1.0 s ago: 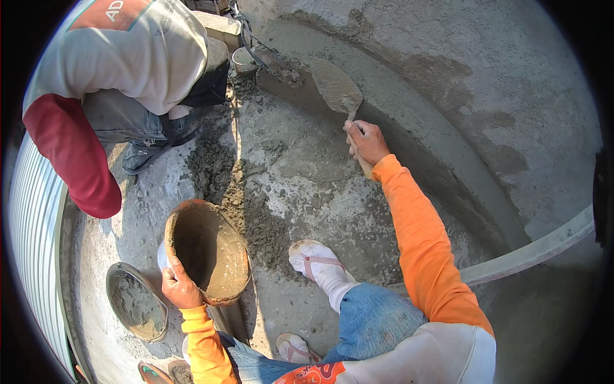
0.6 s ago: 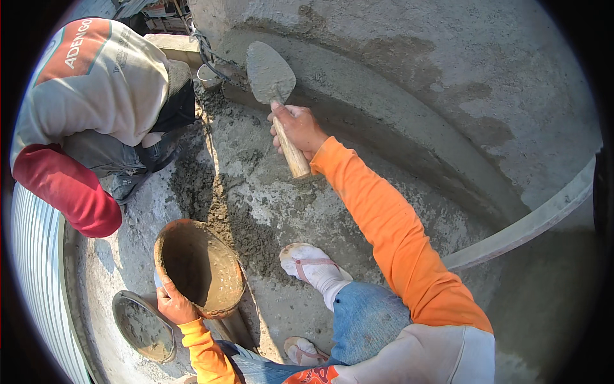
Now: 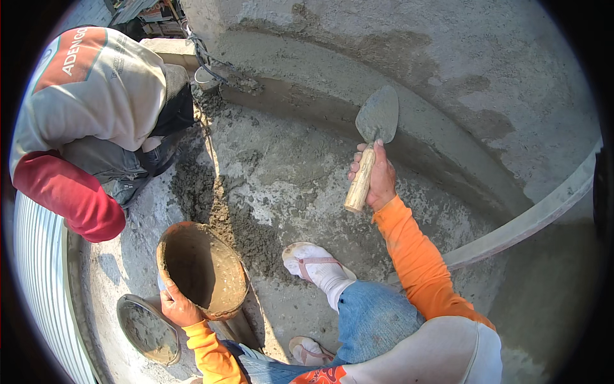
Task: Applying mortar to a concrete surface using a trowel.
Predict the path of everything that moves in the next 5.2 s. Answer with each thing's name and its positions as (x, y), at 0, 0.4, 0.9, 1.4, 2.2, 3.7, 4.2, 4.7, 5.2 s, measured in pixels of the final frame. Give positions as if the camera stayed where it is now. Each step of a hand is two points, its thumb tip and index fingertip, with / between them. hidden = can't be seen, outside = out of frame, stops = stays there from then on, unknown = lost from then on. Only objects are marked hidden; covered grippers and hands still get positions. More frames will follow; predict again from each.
steel trowel with wooden handle: (374, 134) (309, 100) (287, 91) (280, 97) (286, 89) (289, 120) (291, 108) (300, 117) (325, 122)
right hand: (381, 139)/(360, 148) (309, 103)/(294, 118) (288, 122)/(302, 125) (285, 118)/(300, 117) (281, 118)/(293, 118) (292, 145)/(304, 142) (290, 127)/(301, 125) (305, 134)/(315, 131) (331, 143)/(342, 141)

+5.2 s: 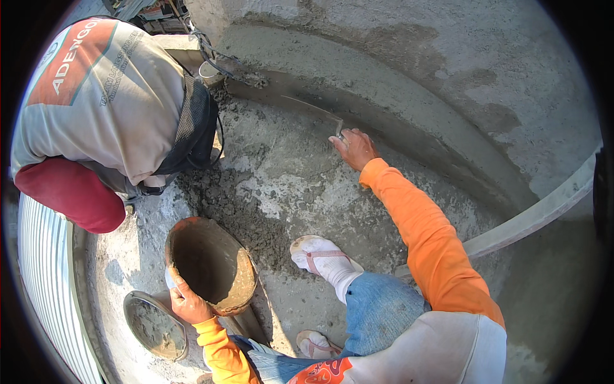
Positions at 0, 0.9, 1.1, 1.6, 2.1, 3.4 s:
steel trowel with wooden handle: (331, 116) (370, 131) (384, 124) (371, 129) (295, 102) (223, 320)
white mortar bucket with orange rim: (210, 265) (208, 265) (209, 264) (207, 265) (208, 275) (215, 343)
left hand: (177, 277)/(189, 288) (173, 276)/(185, 283) (172, 276)/(185, 285) (180, 284)/(190, 305) (200, 296)/(198, 305) (221, 377)/(227, 378)
right hand: (337, 137)/(348, 135) (376, 149)/(385, 146) (382, 148)/(392, 147) (367, 162)/(380, 155) (297, 133)/(315, 123) (277, 341)/(268, 322)

